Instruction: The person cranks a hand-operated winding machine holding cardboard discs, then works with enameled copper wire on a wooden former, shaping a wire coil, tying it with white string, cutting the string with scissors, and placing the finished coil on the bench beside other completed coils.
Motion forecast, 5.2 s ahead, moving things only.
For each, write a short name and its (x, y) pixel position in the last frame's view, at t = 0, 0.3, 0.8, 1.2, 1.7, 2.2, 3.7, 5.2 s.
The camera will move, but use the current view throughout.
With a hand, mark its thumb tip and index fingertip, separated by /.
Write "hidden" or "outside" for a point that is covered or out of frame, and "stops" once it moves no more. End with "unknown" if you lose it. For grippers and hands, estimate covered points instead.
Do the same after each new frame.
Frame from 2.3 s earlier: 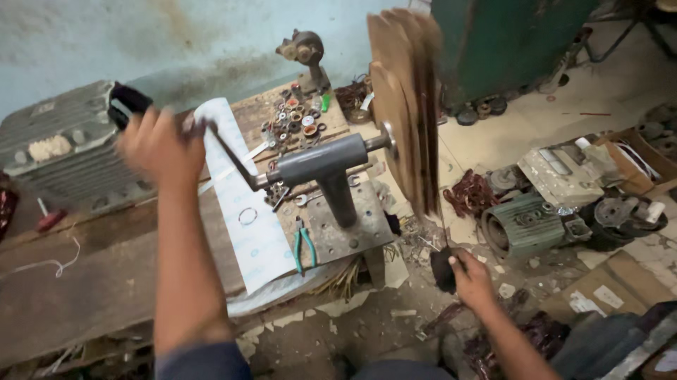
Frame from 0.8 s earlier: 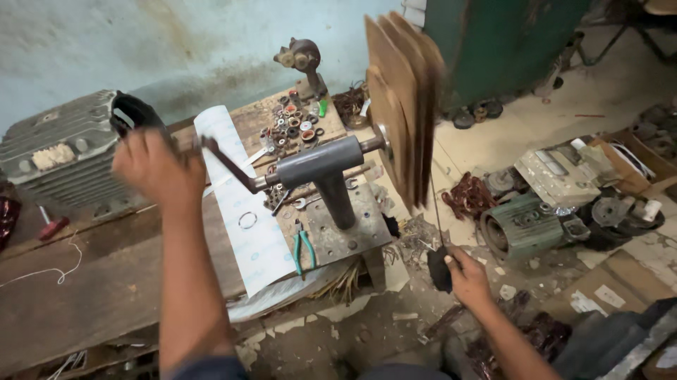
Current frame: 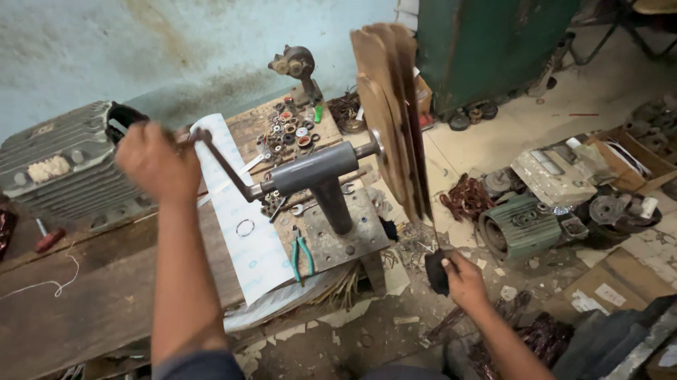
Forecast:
metal crank handle of the winding machine: (212, 148) (246, 206) (213, 145) (268, 228) (241, 159) (223, 207) (255, 201) (206, 154)
wooden coil former with brown discs: (391, 125) (406, 121) (394, 123) (396, 138) (401, 136) (411, 124) (402, 121) (389, 118)
black cloth pad: (436, 271) (437, 273) (436, 264) (436, 269) (432, 258) (435, 264) (440, 268) (440, 272)
enameled copper wire coil: (419, 158) (430, 162) (422, 157) (423, 165) (429, 172) (431, 148) (426, 155) (409, 152)
left hand: (184, 147)/(170, 138) (280, 221)/(250, 198) (179, 140)/(176, 137) (276, 251)/(263, 249) (237, 158)/(214, 129) (193, 206)/(185, 229) (265, 212)/(251, 203) (166, 150)/(160, 159)

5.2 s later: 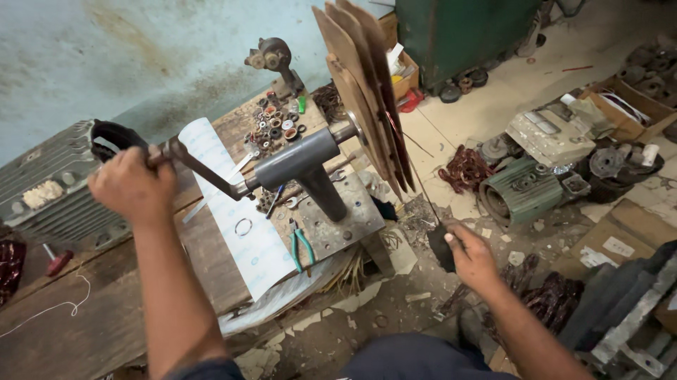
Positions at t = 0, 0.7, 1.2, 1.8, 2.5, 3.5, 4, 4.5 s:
metal crank handle of the winding machine: (190, 160) (246, 196) (258, 209) stops
wooden coil former with brown discs: (368, 100) (379, 101) (376, 105) (394, 138) (378, 126) (378, 126) (391, 110) (397, 104)
black cloth pad: (441, 247) (441, 219) (421, 205) (421, 227) (418, 239) (435, 262) (492, 247) (325, 228)
enameled copper wire coil: (397, 132) (411, 132) (405, 128) (428, 151) (375, 147) (391, 139) (418, 143) (455, 132)
left hand: (152, 162)/(148, 172) (260, 204)/(243, 196) (271, 226)/(258, 220) (271, 230)/(260, 223) (389, 239)/(381, 227) (414, 210)/(408, 203) (421, 210)/(415, 202) (443, 214)/(438, 198)
right hand: (448, 236)/(448, 230) (451, 208)/(450, 198) (428, 193)/(428, 186) (424, 213)/(422, 206) (415, 228)/(410, 220) (425, 247)/(415, 242) (490, 235)/(487, 229) (340, 252)/(333, 244)

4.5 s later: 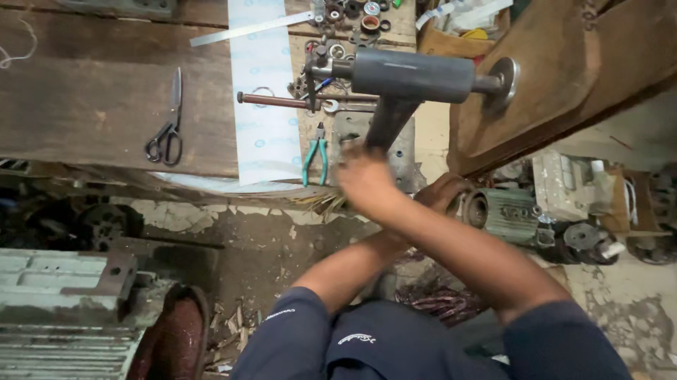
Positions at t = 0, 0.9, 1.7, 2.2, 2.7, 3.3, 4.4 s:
wooden coil former with brown discs: (561, 79) (527, 107) (522, 126) (522, 126) (522, 126) (522, 126) (481, 94)
teal-handled cutting pliers: (316, 155) (452, 264) (470, 195) (469, 196) (470, 195) (472, 198) (384, 166)
enameled copper wire coil: (540, 139) (497, 134) (464, 117) (469, 115) (462, 126) (459, 121) (434, 106)
left hand: (461, 203)/(470, 187) (436, 198)/(453, 183) (430, 192)/(441, 174) (432, 195)/(443, 175) (434, 193)/(446, 174) (430, 192)/(441, 174) (413, 209)/(415, 193)
right hand: (343, 177)/(341, 165) (441, 274)/(429, 258) (460, 205)/(466, 192) (457, 202)/(466, 192) (450, 199)/(469, 192) (460, 206)/(470, 194) (387, 189)/(389, 172)

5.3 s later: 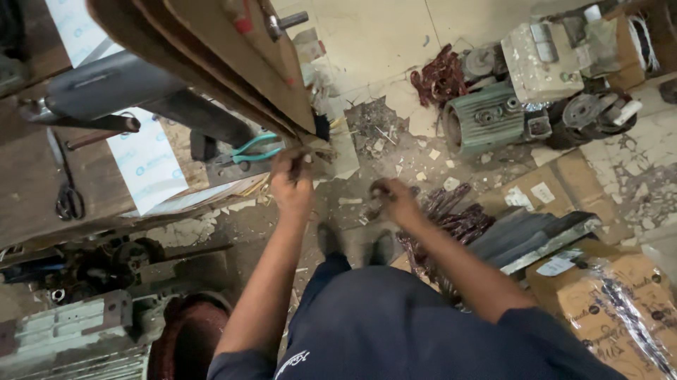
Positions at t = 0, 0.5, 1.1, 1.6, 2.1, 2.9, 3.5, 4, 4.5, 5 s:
wooden coil former with brown discs: (233, 58) (234, 86) (239, 82) (237, 89) (273, 83) (256, 11) (298, 18) (296, 24) (281, 25) (279, 25)
enameled copper wire coil: (259, 106) (244, 132) (240, 136) (239, 118) (284, 96) (218, 41) (273, 8) (277, 2) (264, 5) outside
left hand: (304, 164)/(304, 151) (300, 162)/(298, 155) (296, 161)/(293, 156) (306, 171)/(297, 157) (333, 197)/(328, 188) (221, 57)/outside outside outside outside outside

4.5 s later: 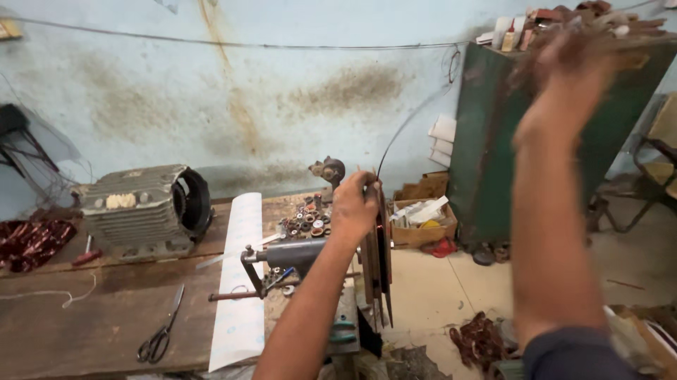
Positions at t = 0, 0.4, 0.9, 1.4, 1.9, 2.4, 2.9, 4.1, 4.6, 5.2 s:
enameled copper wire coil: (383, 237) (383, 235) (382, 235) (381, 232) (377, 242) (376, 245) (377, 248) (372, 251) (378, 239) (373, 246)
left hand: (374, 184)/(374, 181) (370, 185)/(370, 178) (374, 182)/(373, 179) (372, 187)/(372, 181) (366, 191)/(364, 186) (367, 195)/(366, 190) (370, 194)/(369, 189) (368, 195)/(366, 191) stops
right hand: (544, 45)/(546, 38) (380, 176)/(378, 172) (398, 99)/(401, 99) (562, 109)/(575, 108) (398, 245)/(395, 248) (399, 265)/(399, 261) (389, 243)/(394, 236) (485, 292)/(483, 296) (430, 231)/(427, 220) (471, 254)/(463, 242)

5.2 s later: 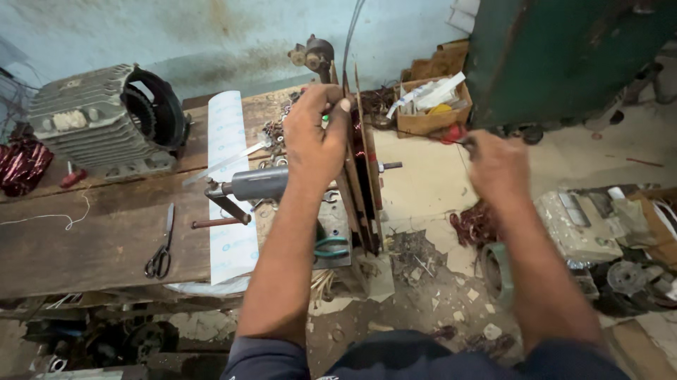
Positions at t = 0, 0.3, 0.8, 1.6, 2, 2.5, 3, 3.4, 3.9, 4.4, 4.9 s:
left hand: (342, 104)/(339, 98) (343, 103)/(342, 90) (351, 98)/(352, 87) (359, 97)/(360, 88) (359, 111)/(362, 101) (357, 78)/(359, 65) (386, 89)/(393, 79) (397, 86)/(396, 75) (339, 81)/(334, 70) (343, 101)/(344, 94) (368, 87)/(375, 74)
right hand: (478, 157)/(471, 143) (558, 185)/(561, 178) (392, 124)/(390, 112) (514, 209)/(522, 197) (405, 122)/(404, 112) (376, 73)/(373, 68) (383, 83)/(377, 74) (374, 105)/(380, 89) (379, 100)/(378, 96) (396, 96)/(392, 88) (377, 94)/(370, 84)

